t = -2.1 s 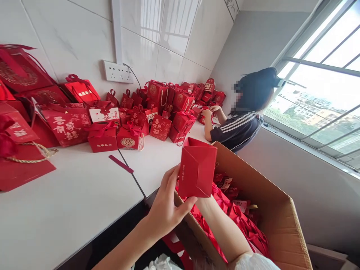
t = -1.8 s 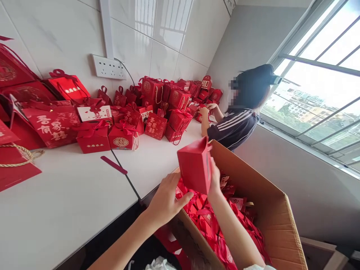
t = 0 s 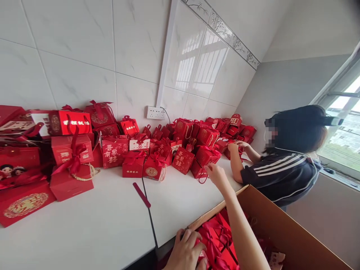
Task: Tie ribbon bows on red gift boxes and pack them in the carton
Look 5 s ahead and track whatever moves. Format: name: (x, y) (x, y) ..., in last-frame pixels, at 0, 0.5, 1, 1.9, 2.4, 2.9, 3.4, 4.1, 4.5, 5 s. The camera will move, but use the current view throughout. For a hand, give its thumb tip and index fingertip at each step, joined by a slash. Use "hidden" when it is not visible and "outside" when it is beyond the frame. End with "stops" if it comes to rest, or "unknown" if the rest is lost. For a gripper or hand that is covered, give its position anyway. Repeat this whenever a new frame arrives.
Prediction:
red floral-print gift box: (183, 160) (189, 167) (215, 194) (262, 244) (256, 244) hidden hidden hidden hidden hidden
red gift box with bow and gold emblem: (207, 155) (207, 155) (207, 155) (207, 155) (207, 155) (207, 155) (207, 171) (167, 208) (168, 212) (170, 211)
left hand: (205, 262)/(203, 250) (184, 259)/(192, 240) outside outside outside unknown

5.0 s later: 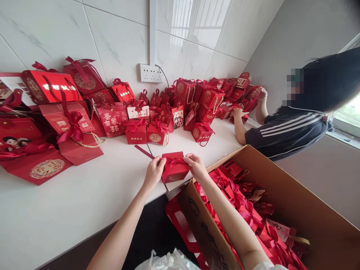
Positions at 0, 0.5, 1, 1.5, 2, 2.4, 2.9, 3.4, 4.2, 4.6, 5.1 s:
red gift box with bow and gold emblem: (175, 167) (176, 165) (223, 169) (216, 178) hidden hidden hidden hidden hidden hidden hidden
red gift box with bow and cord handle: (202, 133) (202, 133) (202, 133) (202, 133) (195, 136) (173, 163) (171, 163) (171, 163) (178, 170) (181, 171) (180, 173)
left hand: (165, 158)/(159, 167) (161, 157)/(162, 165) (169, 164)/(169, 169) (174, 171)/(173, 177) (172, 172)/(173, 177) (157, 160)/(156, 154) (166, 151)/(166, 150) (166, 157)/(163, 157) (171, 163)/(167, 162) (174, 168)/(170, 168) (179, 162)/(170, 166)
right hand: (183, 156)/(186, 158) (180, 175)/(180, 150) (241, 170)/(228, 168) (213, 178)/(213, 167) (194, 139)/(204, 130) (188, 156)/(188, 145) (181, 157)/(186, 166) (182, 154)/(185, 162) (187, 167)/(190, 162) (178, 181)/(183, 183) (190, 160)/(197, 169)

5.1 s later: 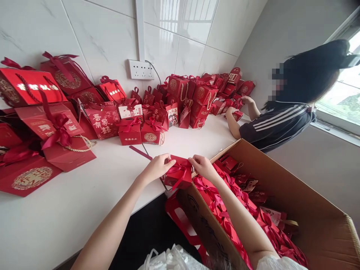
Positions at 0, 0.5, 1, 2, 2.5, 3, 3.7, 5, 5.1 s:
red gift box with bow and cord handle: (178, 172) (180, 173) (181, 172) (243, 174) (225, 167) hidden hidden hidden hidden
red gift box with cartoon couple: (172, 116) (172, 116) (172, 116) (172, 116) (172, 116) (172, 116) (181, 125) (191, 149) (192, 152)
left hand: (176, 160)/(168, 165) (172, 161)/(168, 168) (169, 159)/(165, 168) (175, 175)/(172, 181) (173, 176)/(171, 182) (171, 176)/(170, 182) (169, 168)/(170, 168) (191, 166)/(178, 147) (197, 169)/(180, 146)
right hand: (188, 157)/(195, 166) (191, 169)/(196, 179) (184, 184)/(187, 157) (240, 180)/(248, 172) (233, 163)/(230, 162) (181, 121)/(176, 118) (190, 119)/(188, 119) (201, 148)/(199, 148) (199, 151)/(196, 151)

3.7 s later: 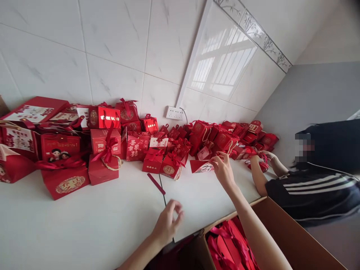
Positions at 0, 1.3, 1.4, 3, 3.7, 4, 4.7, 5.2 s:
red gift box with cartoon couple: (202, 165) (211, 194) (213, 199) (270, 251) (271, 243) hidden hidden hidden
red floral-print gift box with ribbon loop: hidden (185, 152) (185, 152) (185, 152) (185, 152) (185, 152) (203, 170) (194, 205)
left hand: (184, 210)/(184, 210) (210, 217)/(198, 189) (217, 223)/(201, 189) (233, 269)/outside (232, 269)/outside unknown
right hand: (212, 161)/(209, 160) (222, 196)/(219, 196) (219, 200)/(215, 198) (278, 227)/(278, 230) (269, 253)/(264, 240) (233, 187)/(231, 189) (217, 168)/(214, 169) (204, 195)/(203, 192)

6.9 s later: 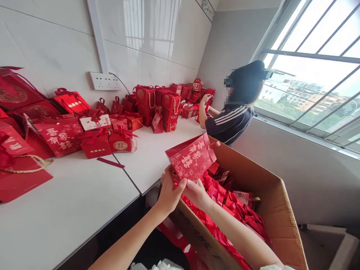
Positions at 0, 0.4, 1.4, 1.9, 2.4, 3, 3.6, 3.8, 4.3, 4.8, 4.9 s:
red floral-print gift box with ribbon loop: (191, 158) (234, 174) (223, 173) hidden hidden hidden hidden hidden hidden hidden hidden
red gift box with pink picture: (157, 122) (157, 122) (157, 122) (157, 122) (155, 133) (136, 177) (149, 168) (170, 162) (258, 187) (242, 185) (241, 184)
left hand: (184, 178)/(178, 166) (186, 189)/(189, 189) (185, 189)/(188, 190) unknown
right hand: (189, 178)/(180, 170) (241, 173)/(246, 173) (217, 175)/(221, 170) (176, 133)/(176, 135) (161, 127)/(160, 128) (137, 173)/(139, 167) (155, 183)/(151, 166) (182, 174)/(181, 163) (257, 185)/(270, 191) (238, 183)/(242, 183) (239, 183)/(244, 184)

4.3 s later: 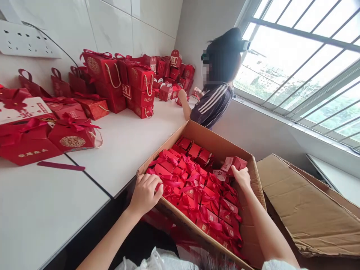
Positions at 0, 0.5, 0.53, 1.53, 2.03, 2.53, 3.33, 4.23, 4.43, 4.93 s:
red gift box with pink picture: (233, 166) (220, 164) (219, 164) hidden hidden hidden hidden hidden hidden hidden
red gift box with bow and gold rope: (141, 79) (141, 79) (141, 79) (141, 79) (135, 82) (104, 136) outside outside outside outside
right hand: (232, 165)/(243, 168) (217, 164)/(220, 163) (217, 163)/(221, 164) (189, 137)/(188, 138) (133, 83)/(151, 74) (122, 146)/(122, 117) (23, 195)/(43, 203) (20, 244)/(46, 229) (25, 242)/(54, 226) (50, 245)/(65, 228)

